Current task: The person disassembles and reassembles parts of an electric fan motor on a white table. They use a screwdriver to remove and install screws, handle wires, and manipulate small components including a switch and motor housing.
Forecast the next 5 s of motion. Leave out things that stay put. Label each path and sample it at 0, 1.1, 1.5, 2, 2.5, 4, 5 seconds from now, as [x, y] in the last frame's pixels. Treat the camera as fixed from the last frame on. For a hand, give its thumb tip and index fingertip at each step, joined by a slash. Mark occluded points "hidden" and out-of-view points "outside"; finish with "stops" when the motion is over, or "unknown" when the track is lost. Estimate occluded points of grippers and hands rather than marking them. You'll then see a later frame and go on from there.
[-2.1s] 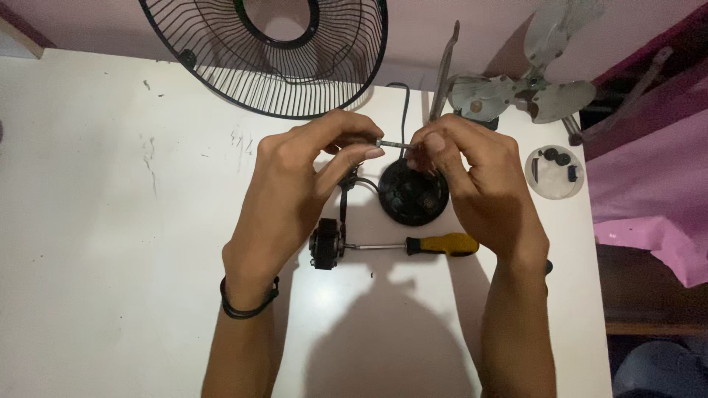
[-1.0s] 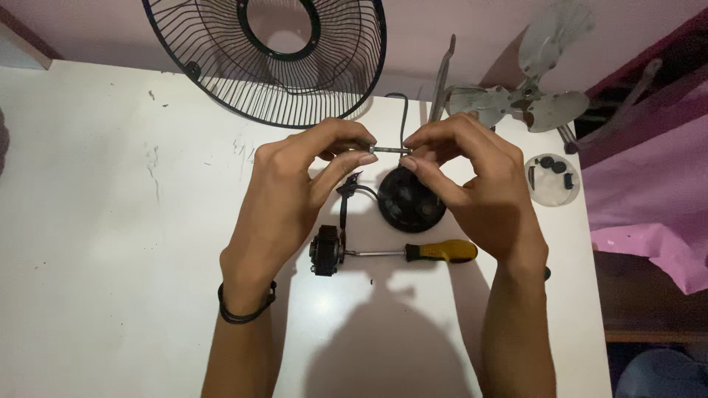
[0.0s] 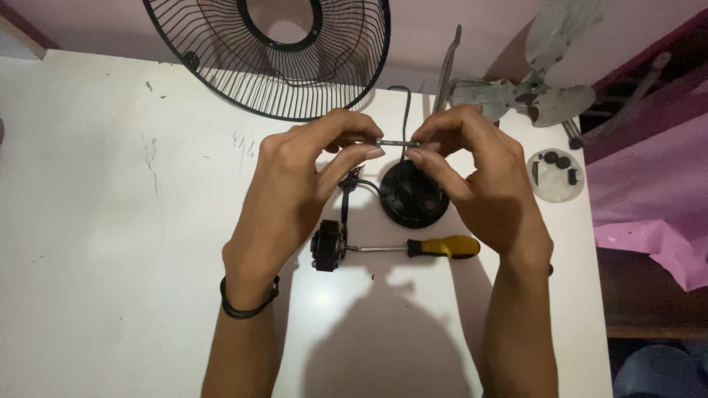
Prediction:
right hand: [415, 154]/[427, 135] [417, 152]/[421, 132] [416, 153]/[424, 136] [408, 155]/[424, 138] [400, 166]/[418, 131] [405, 163]/[420, 133] [411, 157]/[425, 133]

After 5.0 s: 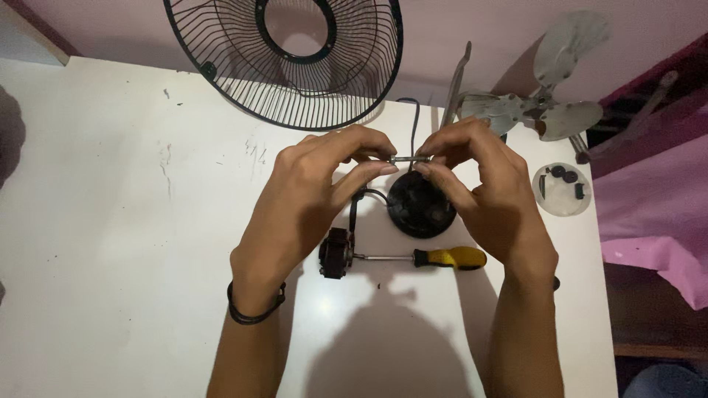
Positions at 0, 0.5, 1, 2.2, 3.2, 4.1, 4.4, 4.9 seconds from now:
right hand: [420, 168]/[434, 145] [418, 175]/[433, 142] [423, 166]/[425, 155] [419, 170]/[432, 153] [429, 160]/[426, 164] [408, 180]/[426, 153] [416, 169]/[422, 162] [417, 171]/[433, 150]

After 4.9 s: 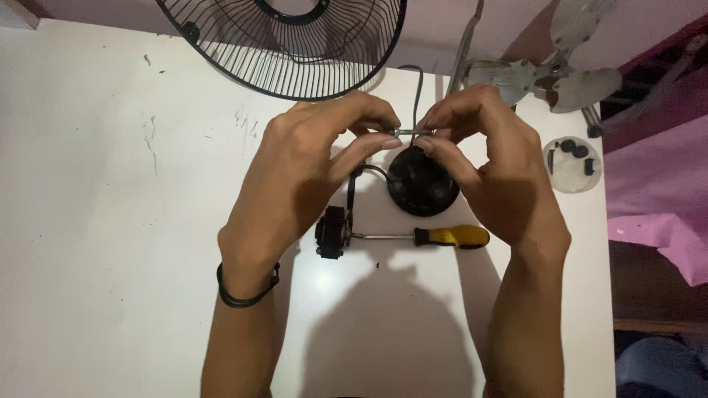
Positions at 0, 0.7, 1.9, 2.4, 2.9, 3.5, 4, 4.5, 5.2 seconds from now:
long metal bolt with nut: [413, 132] [410, 134] [492, 204] [567, 229] [579, 215] [602, 186] [612, 177] [610, 177] hidden
left hand: [396, 143]/[386, 123] [392, 141]/[382, 123] [487, 224]/[468, 201] [577, 248]/[562, 226] [583, 226]/[579, 209] [595, 205]/[609, 174] [610, 192]/[607, 162] [607, 191]/[605, 164] [608, 180]/[611, 172]
right hand: [423, 142]/[442, 118] [423, 139]/[438, 120] [510, 187]/[500, 195] [571, 215]/[561, 211] [579, 212]/[572, 214] [622, 186]/[625, 184] [618, 189]/[624, 180] [614, 193]/[620, 185] [622, 195]/[629, 184]

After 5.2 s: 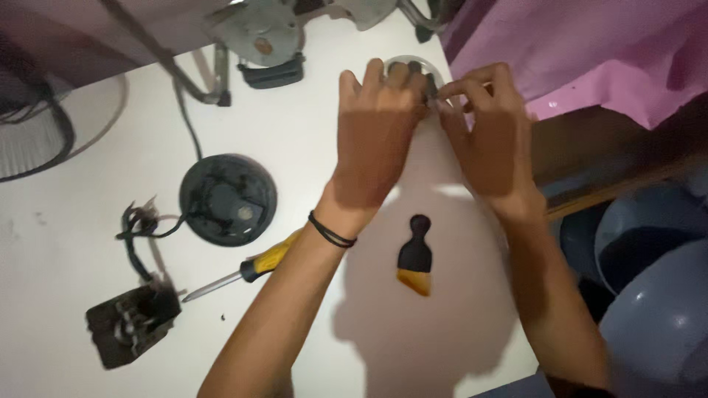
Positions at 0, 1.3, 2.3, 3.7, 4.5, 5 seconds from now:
yellow and black screwdriver: [262, 263] [255, 258] [269, 264] [278, 244] stops
small fan motor: [131, 324] [129, 308] [184, 267] [190, 243] stops
left hand: [417, 98]/[412, 88] [27, 338]/[20, 323] [132, 328]/[128, 315] [145, 308]/[139, 294] [142, 313]/[137, 300] [144, 314]/[140, 300]
right hand: [443, 107]/[444, 90] [279, 275]/[271, 242] [289, 272]/[278, 250] [297, 256]/[287, 236] [295, 260]/[286, 241] [293, 260]/[285, 242]

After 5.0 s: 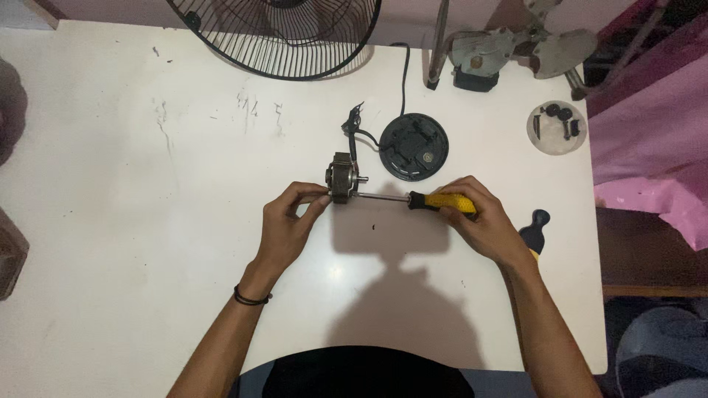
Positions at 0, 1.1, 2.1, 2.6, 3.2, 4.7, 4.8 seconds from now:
right hand: [440, 211]/[436, 197] [442, 212]/[439, 201] [448, 204]/[446, 188] [463, 184]/[456, 172] [473, 179]/[454, 172] [465, 194]/[459, 165] [474, 185]/[456, 174]

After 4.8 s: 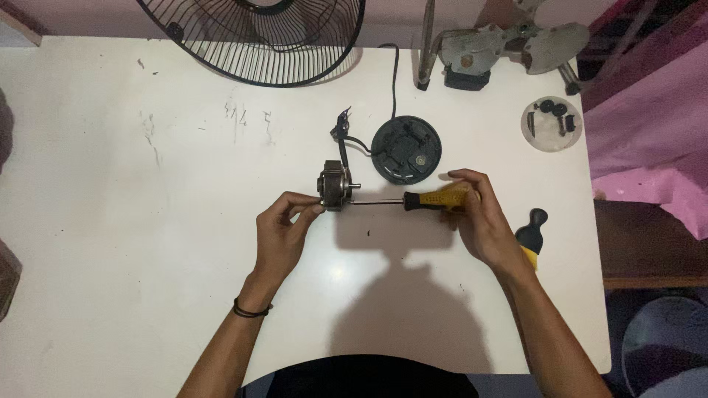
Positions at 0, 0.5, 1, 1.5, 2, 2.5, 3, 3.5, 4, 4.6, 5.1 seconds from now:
right hand: [469, 191]/[451, 180] [454, 202]/[447, 186] [469, 195]/[453, 173] [459, 197]/[451, 179] [460, 200]/[452, 198] [467, 195]/[452, 177] [455, 201]/[451, 181] [461, 201]/[451, 182] [456, 199]/[444, 195] [457, 215]/[461, 185] [469, 184]/[439, 194]

